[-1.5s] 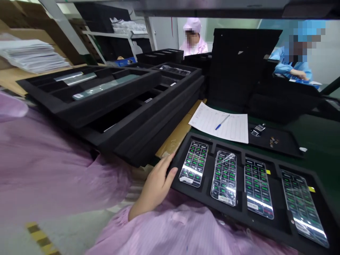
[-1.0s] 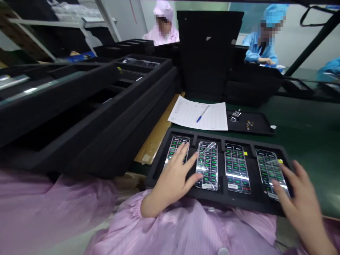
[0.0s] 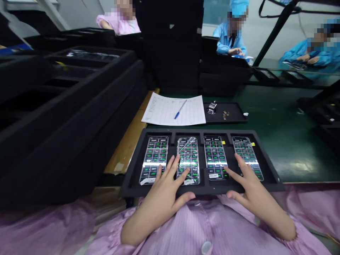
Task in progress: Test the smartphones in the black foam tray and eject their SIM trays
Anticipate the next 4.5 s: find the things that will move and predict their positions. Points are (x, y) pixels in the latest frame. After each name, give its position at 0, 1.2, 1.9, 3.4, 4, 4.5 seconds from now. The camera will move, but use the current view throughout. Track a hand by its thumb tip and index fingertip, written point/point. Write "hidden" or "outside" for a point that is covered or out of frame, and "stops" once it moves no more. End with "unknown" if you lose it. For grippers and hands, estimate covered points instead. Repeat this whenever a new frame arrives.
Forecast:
smartphone with white label: (154, 160) (154, 160) (154, 160) (154, 160) (157, 160) (151, 147)
left hand: (192, 193)/(190, 169) (193, 164)/(185, 142) (167, 180)/(176, 168) (145, 174)/(143, 155) (147, 155)/(139, 145) (147, 149)/(147, 136)
right hand: (223, 192)/(222, 168) (225, 163)/(229, 143) (222, 176)/(212, 168) unknown

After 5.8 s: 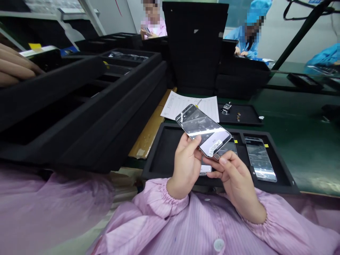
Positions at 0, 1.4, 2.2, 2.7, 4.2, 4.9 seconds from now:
smartphone with white label: (203, 130) (210, 143) (208, 146) (209, 146) (205, 147) (197, 144)
small white sticker: (214, 148) (205, 173) (200, 175) (199, 175) (202, 176) (202, 172)
left hand: (201, 134)/(199, 128) (202, 143)/(207, 132) (198, 142)/(208, 134) (197, 142)/(208, 135) (188, 134)/(215, 132) (178, 131)/(207, 130)
right hand: (221, 157)/(222, 165) (220, 164)/(226, 146) (222, 176)/(215, 159) (224, 190)/(215, 167) (204, 195)/(219, 146) (204, 179)/(207, 183)

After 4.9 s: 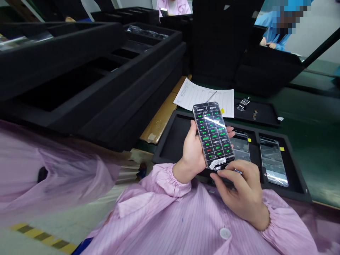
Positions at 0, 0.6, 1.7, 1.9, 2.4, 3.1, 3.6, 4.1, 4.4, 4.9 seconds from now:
smartphone with white label: (214, 135) (214, 136) (214, 136) (217, 138) (219, 140) (215, 141) (200, 136) (194, 145) (190, 146) (189, 147)
small white sticker: (215, 164) (214, 165) (211, 168) (210, 170) (208, 171) (206, 172) (244, 173) (316, 106) (285, 116) (280, 117)
left hand: (193, 120)/(226, 122) (195, 121)/(227, 125) (194, 122)/(228, 127) (197, 123)/(230, 130) (200, 124)/(234, 134) (196, 124)/(232, 133) (181, 120)/(215, 128) (181, 126)/(207, 133) (180, 128)/(200, 135) (182, 129)/(199, 135)
right hand: (217, 172)/(220, 176) (218, 170)/(220, 174) (217, 168)/(215, 168) (216, 168)/(216, 170) (216, 168)/(215, 172) (218, 173)/(213, 174) (251, 173)/(248, 179) (308, 111)/(315, 113) (283, 117)/(287, 118) (277, 117)/(279, 120)

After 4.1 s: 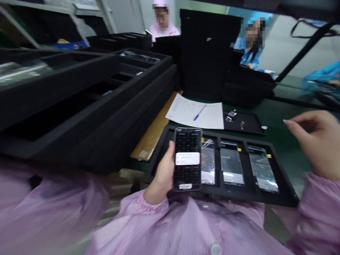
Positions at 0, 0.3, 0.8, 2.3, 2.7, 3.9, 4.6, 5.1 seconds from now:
smartphone with white label: (188, 159) (184, 160) (184, 161) (179, 154) stops
small white sticker: (285, 121) (267, 126) stops
left hand: (174, 141)/(199, 147) (173, 143)/(193, 148) (175, 144)/(192, 148) (168, 170)/(177, 162) (171, 169)/(176, 156) (201, 171)/(205, 161) (206, 163)/(202, 142) (200, 148)/(201, 142)
right hand: (284, 122)/(290, 124) (268, 125)/(271, 127) (263, 125)/(265, 128) unknown

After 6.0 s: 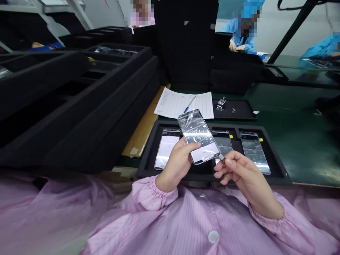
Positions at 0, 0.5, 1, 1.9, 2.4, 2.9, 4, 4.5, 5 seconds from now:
smartphone with wrinkled film: (199, 137) (201, 139) (200, 141) (189, 141) (197, 159) stops
smartphone with yellow tag: (224, 144) (224, 144) (224, 144) (224, 144) (224, 144) (231, 149) (210, 135) (198, 121) (212, 125)
small metal connector plug: (221, 157) (219, 162) (215, 164) hidden hidden hidden hidden hidden hidden
small metal connector plug: hidden hidden hidden hidden hidden hidden hidden (226, 132) (220, 158)
left hand: (203, 143)/(201, 138) (206, 140)/(205, 138) (207, 143)/(206, 139) (198, 148)/(196, 141) (218, 159)/(214, 137) (232, 151)/(225, 140) (208, 139)/(204, 129) (197, 127)/(193, 118) (210, 132)/(203, 121)
right hand: (224, 159)/(225, 167) (223, 168)/(220, 170) (224, 174)/(215, 173) (231, 120)/(232, 113) (227, 107)/(231, 108) (228, 106)/(231, 105) (223, 100)/(225, 91) (230, 131)/(225, 129) (223, 162)/(222, 163)

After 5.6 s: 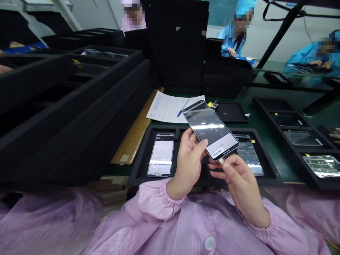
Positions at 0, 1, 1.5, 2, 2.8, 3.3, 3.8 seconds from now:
smartphone with yellow tag: (210, 130) (220, 147) (227, 150) stops
smartphone with yellow tag: (249, 154) (249, 154) (260, 156) (265, 151) (288, 129) (269, 136) (253, 156)
small metal connector plug: (225, 113) (249, 129) (265, 140) (275, 165) (270, 167) hidden hidden
left hand: (209, 139)/(200, 127) (235, 161)/(228, 136) (263, 157)/(258, 147) unknown

